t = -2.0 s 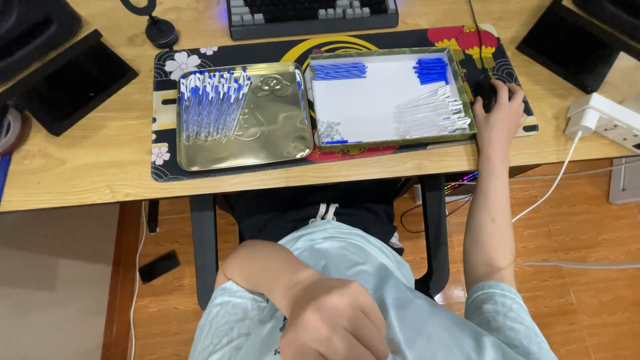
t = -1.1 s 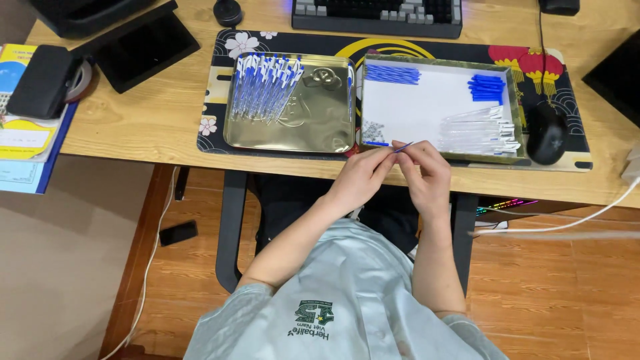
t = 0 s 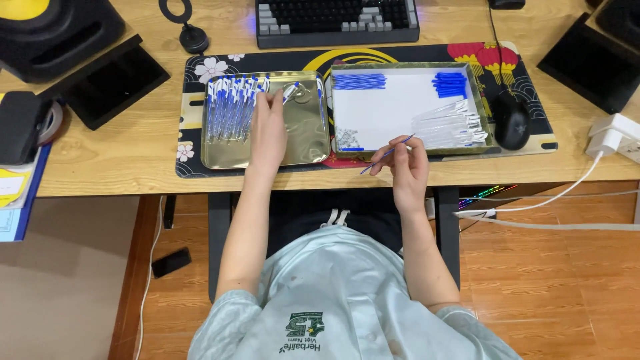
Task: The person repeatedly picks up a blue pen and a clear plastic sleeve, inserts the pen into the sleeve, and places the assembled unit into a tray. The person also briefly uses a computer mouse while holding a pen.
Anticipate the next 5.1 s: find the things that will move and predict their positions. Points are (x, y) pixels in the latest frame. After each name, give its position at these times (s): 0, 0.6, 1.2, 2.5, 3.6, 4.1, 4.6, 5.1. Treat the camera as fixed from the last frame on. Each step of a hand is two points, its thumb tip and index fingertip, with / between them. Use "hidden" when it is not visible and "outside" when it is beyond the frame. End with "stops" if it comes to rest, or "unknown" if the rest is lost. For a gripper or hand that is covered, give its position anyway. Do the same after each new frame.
thin blue ink refill: (387, 154) (375, 159) (381, 159) (387, 162) (386, 163) (382, 154) (402, 157) (402, 156)
clear pen barrel with white clip: (284, 99) (340, 151) (344, 168) (348, 166) (348, 160) (350, 162) (355, 173) (357, 171)
blue pen plunger: (296, 86) (345, 135) (348, 136) (343, 138) (339, 154) (348, 155) (375, 159) (375, 156)
left hand: (277, 119)/(281, 95) (343, 155)/(341, 135) (340, 156)/(355, 146) (340, 153)/(347, 146) (356, 164)/(351, 152) (356, 166)/(350, 154) (364, 172)/(360, 158) (368, 171)/(360, 162)
right hand: (402, 145)/(391, 144) (373, 160)/(362, 157) (389, 157)/(380, 152) (370, 162)/(367, 156) (362, 160)/(361, 154) (364, 159)/(366, 146) (384, 160)/(374, 153) (377, 159)/(375, 154)

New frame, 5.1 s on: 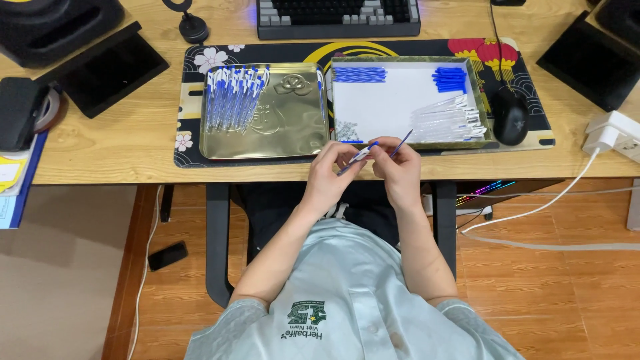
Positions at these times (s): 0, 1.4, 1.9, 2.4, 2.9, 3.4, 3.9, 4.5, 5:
thin blue ink refill: (400, 146) (439, 52) (443, 57) (431, 115) (381, 174) (414, 149) (410, 139) (469, 59) (472, 95)
clear pen barrel with white clip: (355, 159) (355, 163) (354, 166) (354, 167) (353, 158) (370, 149) (384, 132) (429, 46) (448, 90)
blue pen plunger: (373, 145) (443, 67) (448, 67) (446, 68) hidden hidden hidden hidden hidden
thin blue ink refill: hidden hidden hidden hidden hidden (367, 149) (366, 143) (365, 134) (366, 137)
left hand: (365, 161)/(357, 151) (359, 163)/(364, 152) (359, 165)/(364, 154) (359, 163)/(363, 152) (351, 153)/(351, 140) (337, 145)/(343, 137) (350, 152)/(352, 143) (358, 160)/(361, 152) (360, 161)/(364, 152)
right hand: (374, 149)/(373, 144) (443, 66)/(445, 65) (446, 68)/(454, 60) (412, 114)/(407, 114) (362, 177)/(353, 168) (387, 159)/(385, 149) (382, 134)/(377, 127) (424, 54)/(421, 54) (451, 98)/(452, 89)

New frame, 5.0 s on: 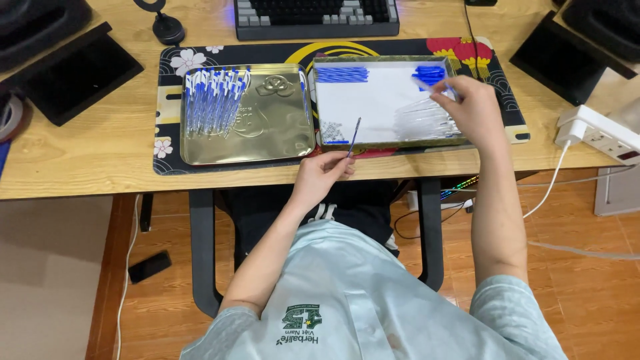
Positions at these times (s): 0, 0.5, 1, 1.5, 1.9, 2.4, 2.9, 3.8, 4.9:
thin blue ink refill: (455, 94) (450, 119) (427, 112) (395, 105) (385, 96) (373, 104) (380, 97) (333, 57) (400, 141)
clear pen barrel with white clip: (432, 90) (424, 110) hidden hidden hidden hidden hidden hidden hidden
thin blue ink refill: (354, 138) (361, 143) (360, 138) (357, 139) (347, 129) (342, 125) (351, 106) (340, 72) (341, 78)
left hand: (349, 163)/(353, 153) (350, 163)/(354, 155) (351, 162)/(354, 152) (348, 161)/(351, 151) (344, 156)/(346, 147) (342, 155)/(345, 147) (337, 153)/(341, 137) (341, 154)/(345, 141) (342, 156)/(349, 148)
right hand: (435, 98)/(436, 89) (439, 124)/(441, 118) (402, 111)/(393, 104) (367, 121)/(364, 117) (364, 111)/(361, 102) (354, 112)/(348, 112) (352, 111)/(346, 103) (339, 72)/(342, 73) (393, 130)/(375, 131)

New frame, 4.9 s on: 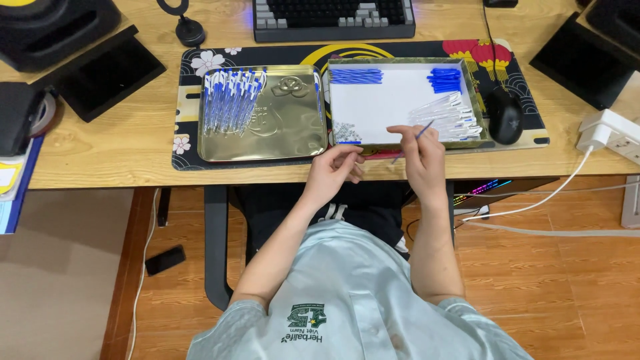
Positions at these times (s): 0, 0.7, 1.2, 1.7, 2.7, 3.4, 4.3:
thin blue ink refill: (413, 141) (427, 148) (422, 147) (412, 152) (383, 164) (376, 168) (377, 152)
clear pen barrel with white clip: (253, 101) (258, 92) (263, 90) (312, 99) (348, 144) (343, 154) (350, 152)
blue pen plunger: hidden hidden hidden (321, 73) (353, 127) (332, 123) (349, 147)
left hand: (355, 156)/(362, 148) (266, 103)/(261, 99) (267, 107)/(258, 100) (309, 120)/(297, 92) (351, 154)/(345, 140) (343, 147)/(340, 135) (360, 161)/(349, 145)
right hand: (407, 131)/(388, 131) (425, 134)/(404, 140) (419, 135)/(399, 141) (403, 143)/(388, 149) (364, 157)/(357, 152) (359, 159)/(349, 152) (366, 152)/(362, 151)

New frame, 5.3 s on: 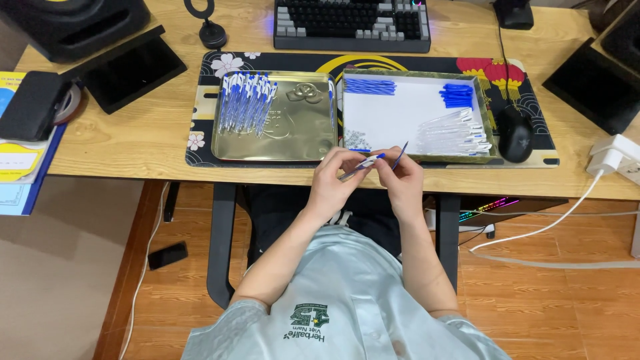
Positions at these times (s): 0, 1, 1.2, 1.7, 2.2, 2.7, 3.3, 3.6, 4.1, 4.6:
thin blue ink refill: (399, 157) (430, 161) (431, 161) (434, 162) (450, 166) (454, 80) (465, 73) (463, 77) (460, 85) (387, 176)
blue pen plunger: (379, 157) (393, 155) (396, 155) (395, 157) (416, 150) (455, 87) stops
left hand: (368, 167)/(364, 156) (373, 171)/(373, 156) (374, 173)/(377, 160) (373, 173)/(378, 166) (369, 170)/(375, 160) (365, 172)/(370, 169) (367, 175)/(374, 170) (366, 175)/(373, 170) (361, 173)/(366, 168) (353, 160)/(356, 152)
right hand: (375, 160)/(371, 154) (402, 153)/(396, 150) (404, 152)/(398, 149) (406, 150)/(398, 150) (433, 148)/(426, 142) (447, 78)/(450, 73) (456, 87)/(456, 83) (453, 88)/(457, 87) (448, 85)/(446, 89) (363, 177)/(358, 168)

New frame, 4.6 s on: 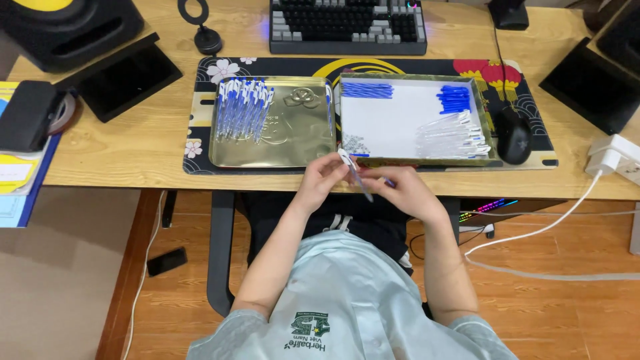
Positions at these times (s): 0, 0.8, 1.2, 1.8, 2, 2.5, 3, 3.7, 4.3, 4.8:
thin blue ink refill: (389, 182) (445, 161) (395, 144) (463, 72) (480, 89) (510, 119) (472, 130) (467, 140) (443, 129) (438, 96)
clear pen barrel with white clip: (355, 174) (391, 159) (357, 130) (412, 57) (421, 106) (465, 130) (454, 124) (449, 127) hidden hidden
thin blue ink refill: (357, 177) (386, 160) (352, 151) (358, 141) (357, 141) (357, 140) (357, 141) (359, 141) (368, 144) (369, 143)
right hand: (365, 183)/(359, 174) (403, 155)/(403, 148) (354, 140)/(354, 134) (415, 71)/(414, 71) (427, 111)/(427, 111) (487, 123)/(487, 99) (473, 137)/(469, 128) (470, 150)/(466, 142) (422, 129)/(410, 124) (402, 102)/(397, 99)

